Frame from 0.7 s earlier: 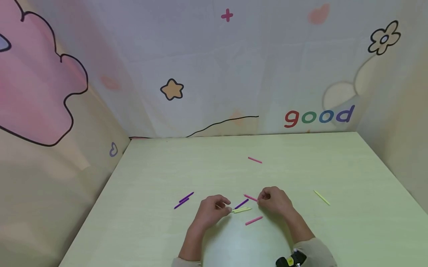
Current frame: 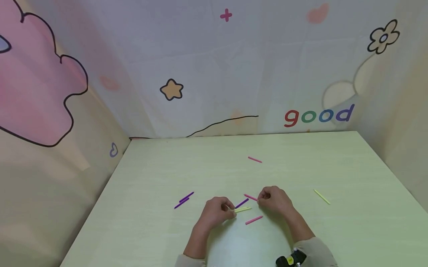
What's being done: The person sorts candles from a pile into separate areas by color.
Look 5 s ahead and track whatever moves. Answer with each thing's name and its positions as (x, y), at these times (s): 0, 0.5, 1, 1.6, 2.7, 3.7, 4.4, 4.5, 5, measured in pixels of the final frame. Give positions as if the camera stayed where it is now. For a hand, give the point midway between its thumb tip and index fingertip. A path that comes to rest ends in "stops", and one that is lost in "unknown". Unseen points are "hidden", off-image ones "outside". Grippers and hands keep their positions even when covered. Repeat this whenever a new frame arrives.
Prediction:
pink candle: (251, 197) (251, 197) (251, 197) (251, 198) (256, 195) (263, 180) (264, 163) stops
left hand: (235, 207) (245, 217) (239, 206) (235, 200) (236, 200) (232, 201) stops
right hand: (259, 196) (259, 196) (259, 196) (259, 196) (264, 195) (269, 180) (270, 164) stops

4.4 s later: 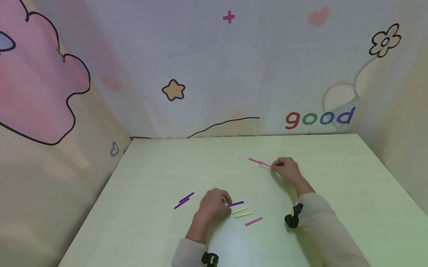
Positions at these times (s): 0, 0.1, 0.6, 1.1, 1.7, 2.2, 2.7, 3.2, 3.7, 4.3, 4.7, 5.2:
purple candle: (236, 204) (236, 204) (236, 204) (236, 204) (237, 204) (237, 204) (236, 203) (237, 203) (237, 203) (237, 204) (236, 204) (223, 203)
left hand: (231, 203) (231, 203) (231, 203) (232, 203) (230, 201) (231, 201) (231, 201) (231, 201) (231, 201) (230, 200) (229, 200) (217, 200)
right hand: (270, 165) (269, 165) (268, 165) (267, 167) (266, 178) (264, 190) (259, 197) (254, 203) (251, 208) stops

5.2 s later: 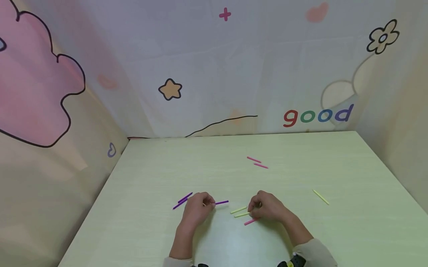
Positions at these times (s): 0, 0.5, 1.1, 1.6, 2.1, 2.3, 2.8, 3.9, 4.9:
purple candle: (221, 202) (209, 202) (197, 201) (191, 202) (187, 201) (186, 203) (184, 205) hidden (183, 206)
yellow candle: (242, 215) (242, 215) (246, 211) (249, 210) stops
left hand: (216, 199) (204, 199) (193, 200) (188, 200) (185, 201) (183, 202) (182, 203) (200, 206) (223, 211)
right hand: (251, 208) (251, 207) (254, 205) (257, 204) stops

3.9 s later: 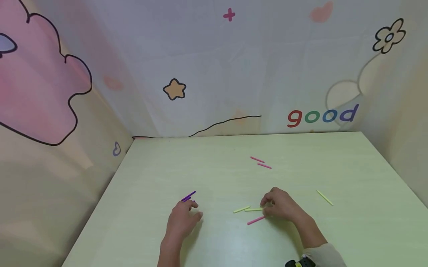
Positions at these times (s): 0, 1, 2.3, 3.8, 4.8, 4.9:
yellow candle: (254, 210) (254, 210) (256, 210) (256, 207) (287, 198) (291, 198)
left hand: (204, 205) (227, 210) (250, 217) stops
right hand: (262, 204) (261, 204) (262, 204) (264, 201) (294, 197) (298, 197)

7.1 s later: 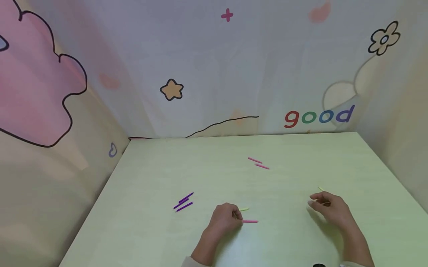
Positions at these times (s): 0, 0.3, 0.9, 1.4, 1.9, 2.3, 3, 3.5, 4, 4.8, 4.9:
pink candle: (249, 222) (249, 221) (249, 221) (248, 222) (249, 222) (249, 222) (246, 222) (238, 214) (236, 202) (240, 186) (240, 184)
left hand: (241, 216) (240, 216) (239, 216) (240, 216) (239, 215) (239, 215) (237, 214) (230, 206) (228, 197) (233, 183) (234, 181)
right hand: (305, 195) (288, 196) (266, 198) (255, 200) (250, 203) (250, 204) stops

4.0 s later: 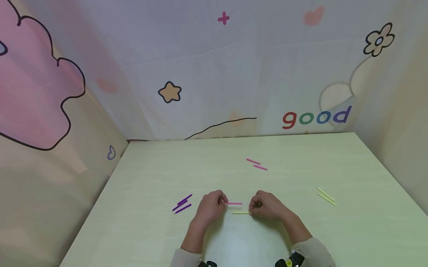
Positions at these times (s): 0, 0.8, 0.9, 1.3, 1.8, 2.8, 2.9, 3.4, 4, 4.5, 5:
pink candle: (234, 203) (238, 188) (238, 185) (241, 176) (245, 168) stops
yellow candle: (241, 213) (241, 214) (241, 214) (240, 214) (240, 213) (243, 214) (242, 214) (243, 214) (251, 211) (259, 213) (274, 212)
left hand: (226, 198) (231, 184) (232, 182) (235, 176) (239, 168) (242, 167) (242, 167) (242, 167) (242, 179) (243, 194) (246, 203)
right hand: (251, 207) (251, 207) (251, 208) (251, 208) (250, 208) (251, 208) (251, 208) (253, 207) (260, 205) (268, 208) (282, 209)

